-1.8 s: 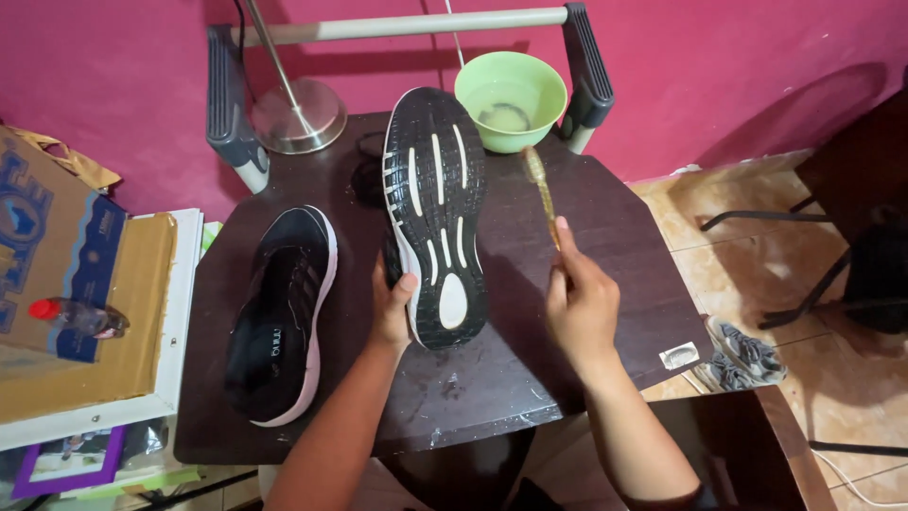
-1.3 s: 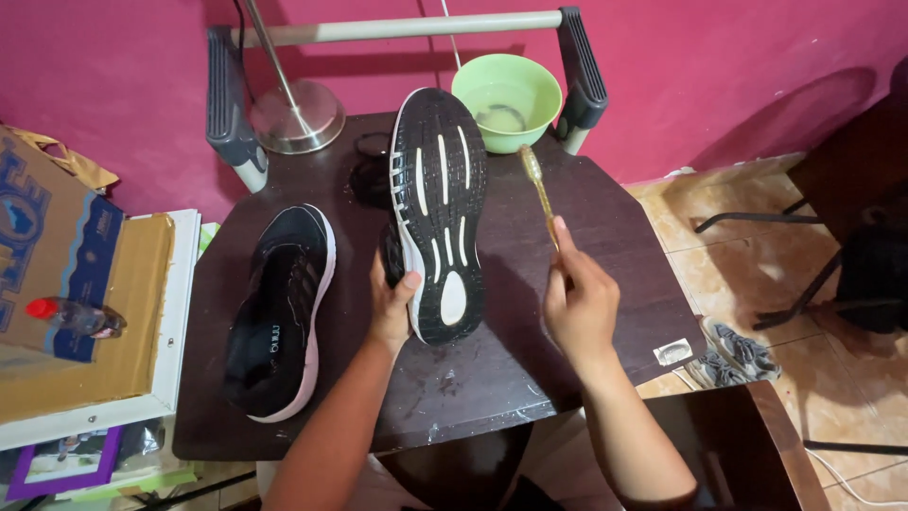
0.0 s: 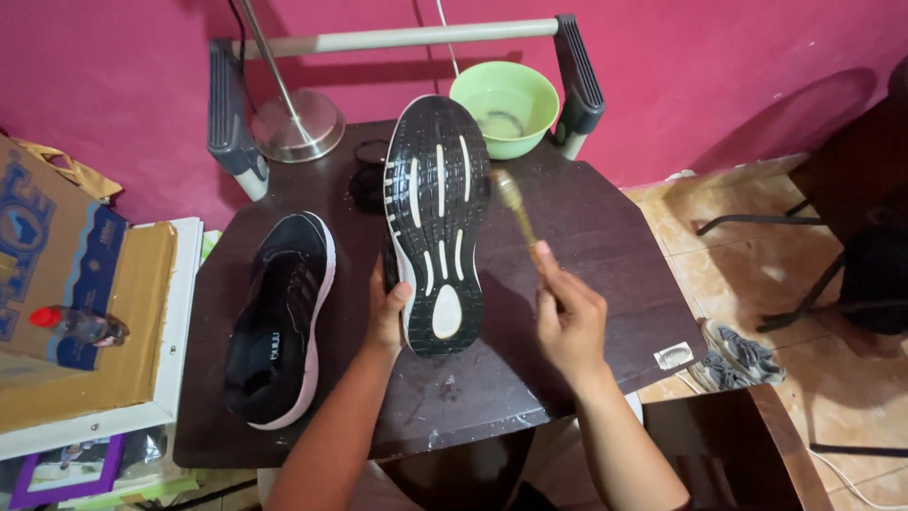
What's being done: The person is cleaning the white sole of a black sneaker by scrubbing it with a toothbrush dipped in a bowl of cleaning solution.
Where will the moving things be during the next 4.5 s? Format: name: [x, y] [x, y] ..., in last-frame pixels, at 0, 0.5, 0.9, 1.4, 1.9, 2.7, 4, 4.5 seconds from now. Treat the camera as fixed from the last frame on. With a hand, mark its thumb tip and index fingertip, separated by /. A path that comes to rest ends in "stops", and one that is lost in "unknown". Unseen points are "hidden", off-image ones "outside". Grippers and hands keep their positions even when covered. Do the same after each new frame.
black sneaker with white sole: [436, 224] [444, 231] [434, 225] [447, 230] [447, 230] [450, 245] [428, 239] [429, 240]
yellow toothbrush: [522, 223] [524, 191] [530, 222] [531, 208] [527, 208] [523, 215] [507, 193] [501, 211]
left hand: [420, 283]/[399, 232] [425, 292]/[416, 235] [424, 290]/[407, 235] [431, 291]/[410, 231] [426, 279]/[418, 234] [423, 295]/[435, 253] [386, 242]/[423, 240] [388, 243]/[424, 241]
right hand: [546, 287]/[538, 251] [540, 261]/[536, 226] [548, 289]/[544, 253] [547, 274]/[544, 239] [543, 273]/[541, 237] [540, 280]/[538, 248] [554, 225]/[530, 215] [563, 235]/[534, 223]

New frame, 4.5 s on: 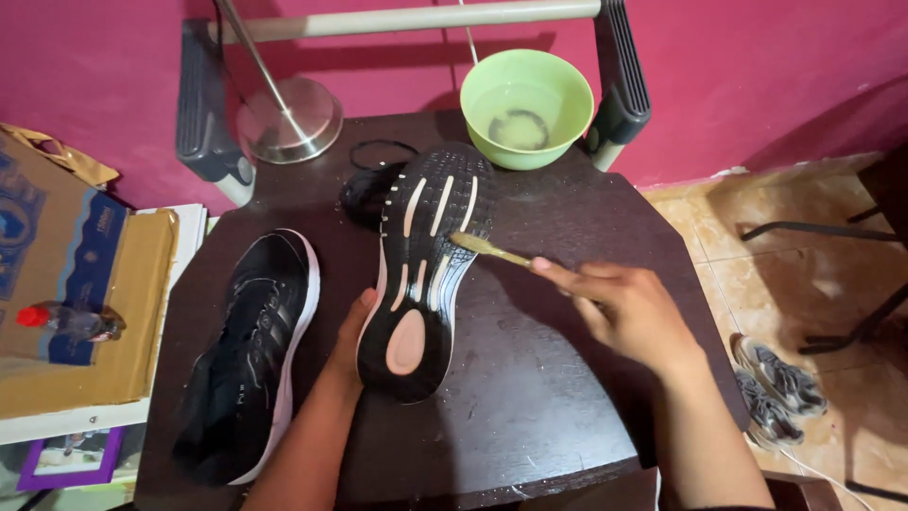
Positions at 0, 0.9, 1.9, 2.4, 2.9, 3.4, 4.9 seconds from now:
black sneaker with white sole: [424, 273] [424, 267] [459, 295] [465, 324] [465, 341] stops
yellow toothbrush: [506, 255] [581, 211] [613, 205] [608, 209] [611, 213] [595, 214] [588, 236]
left hand: [372, 282]/[416, 278] [374, 291]/[419, 278] [437, 381]/[425, 304] [486, 410]/[486, 343] [354, 455]/[311, 390] [359, 408]/[344, 360] [344, 206]/[346, 191]
right hand: [581, 292]/[545, 275] [617, 257]/[603, 220] [616, 238]/[605, 205] [614, 236]/[601, 203] [622, 233]/[609, 200] [606, 237]/[597, 200] [602, 248]/[589, 243]

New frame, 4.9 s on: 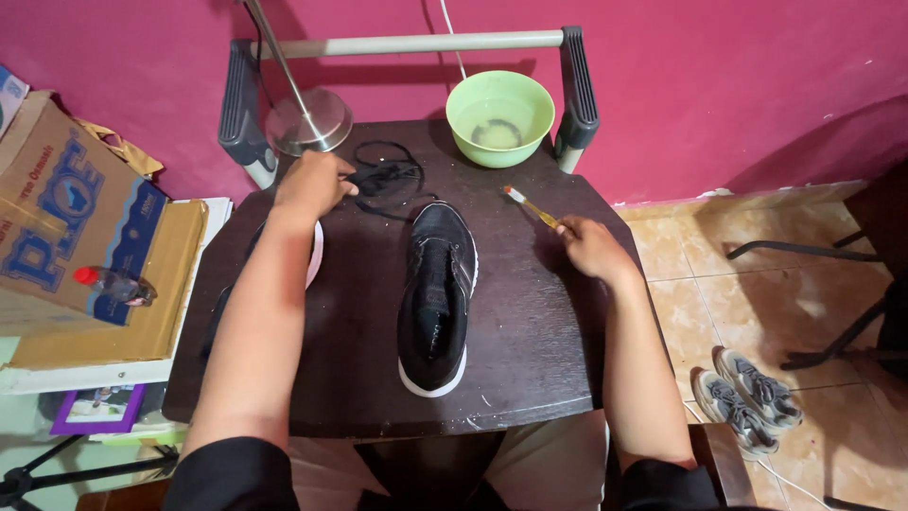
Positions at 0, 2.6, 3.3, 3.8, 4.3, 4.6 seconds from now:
black shoelace: [377, 179] [498, 414] [467, 481] [504, 437] [458, 498] outside
right hand: [558, 230]/[551, 228] [650, 422]/[633, 403] outside outside/[650, 496] outside/[379, 506] outside

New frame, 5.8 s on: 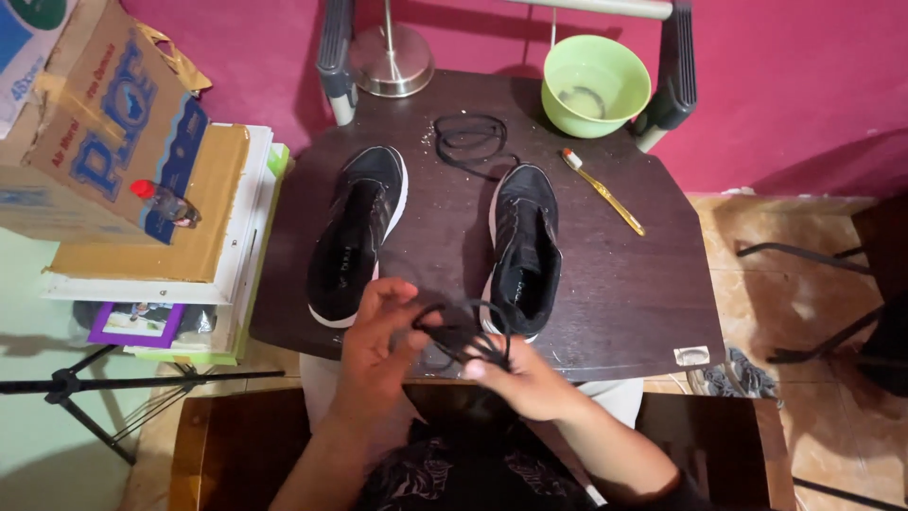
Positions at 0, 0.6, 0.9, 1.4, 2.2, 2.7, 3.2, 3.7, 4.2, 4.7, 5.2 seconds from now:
black sneaker with white sole: [522, 250] [522, 250] [522, 250] [522, 250] [522, 250] [522, 250] [522, 250] [522, 250] [527, 243] [539, 244] [539, 245]
yellow toothbrush: [603, 192] [603, 192] [603, 192] [603, 192] [603, 192] [595, 182] [618, 181] [597, 181] [638, 76] [606, 90] [615, 71]
black shoelace: [463, 335] [454, 261] [451, 218] [453, 142] [471, 129] stops
left hand: [443, 352]/[441, 304] [457, 243]/[463, 231] [432, 203]/[458, 194] [438, 248]/[409, 198] [451, 339]/[462, 322] [496, 281]/[503, 269] [536, 286]/[540, 257] [580, 289]/[545, 248] [537, 283]/[515, 258] [552, 290]/[531, 268] [553, 292]/[530, 268]
right hand: [466, 361]/[466, 363] [444, 290]/[463, 233] [425, 239]/[419, 195] [458, 135]/[457, 127] [506, 97]/[505, 93] [612, 200]/[621, 194] [653, 200]/[643, 195] [615, 210]/[622, 204] [649, 121]/[645, 106] [632, 108]/[616, 93] [628, 114]/[619, 93]

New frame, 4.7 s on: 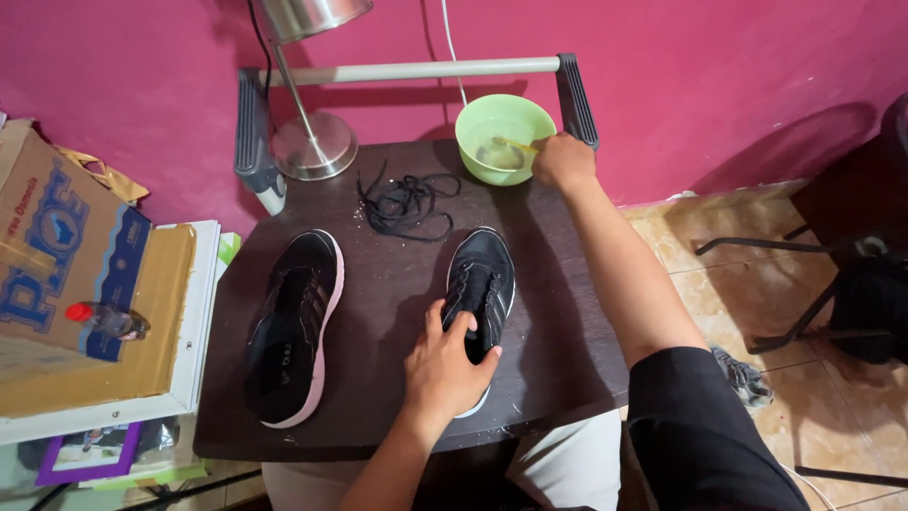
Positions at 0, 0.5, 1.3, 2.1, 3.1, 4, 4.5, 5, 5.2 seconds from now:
black sneaker with white sole: [478, 307] [477, 308] [477, 311] [477, 310] [477, 312] [473, 312] [472, 324] [464, 322] [462, 322]
left hand: [496, 352]/[474, 333] [496, 354]/[472, 333] [498, 357]/[473, 334] [496, 352]/[474, 333] [496, 353]/[480, 327] [491, 359]/[477, 333] [489, 408]/[452, 355] [461, 391]/[419, 350] [442, 393]/[409, 350]
right hand: [546, 159]/[532, 146] [545, 165]/[533, 146] [554, 164]/[546, 140] [552, 164]/[545, 147] [549, 165]/[540, 150] [559, 176]/[552, 145] [559, 178]/[549, 146] [558, 171]/[552, 147] [559, 174]/[555, 150]

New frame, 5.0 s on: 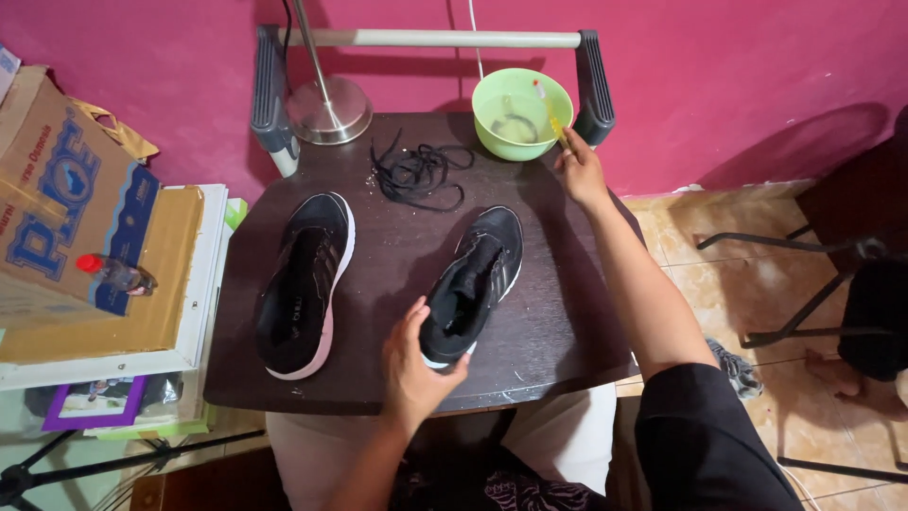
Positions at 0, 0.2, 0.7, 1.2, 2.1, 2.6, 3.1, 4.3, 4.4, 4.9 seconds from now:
black sneaker with white sole: [471, 287] [469, 287] [473, 285] [471, 285] [466, 282] [470, 276] [478, 280] [479, 277] [479, 276] [488, 293]
yellow toothbrush: [553, 118] [551, 118] [561, 114] [551, 109] [546, 118] [556, 251] [514, 285] [536, 280] [522, 296] [535, 291]
left hand: [464, 354]/[426, 310] [445, 355]/[416, 310] [464, 318]/[453, 284] [500, 297]/[479, 236] [490, 252]/[468, 229] [472, 272]/[453, 236] [463, 277]/[451, 231] [476, 260]/[456, 251] [479, 268]/[458, 254] [495, 319]/[457, 246]
right hand: [570, 148]/[566, 124] [571, 151]/[568, 127] [569, 156]/[566, 127] [569, 159]/[559, 130] [568, 167]/[556, 135] [573, 291]/[567, 260] [553, 330]/[537, 302] [558, 346]/[548, 313] [558, 347]/[545, 317] [570, 345]/[553, 318]

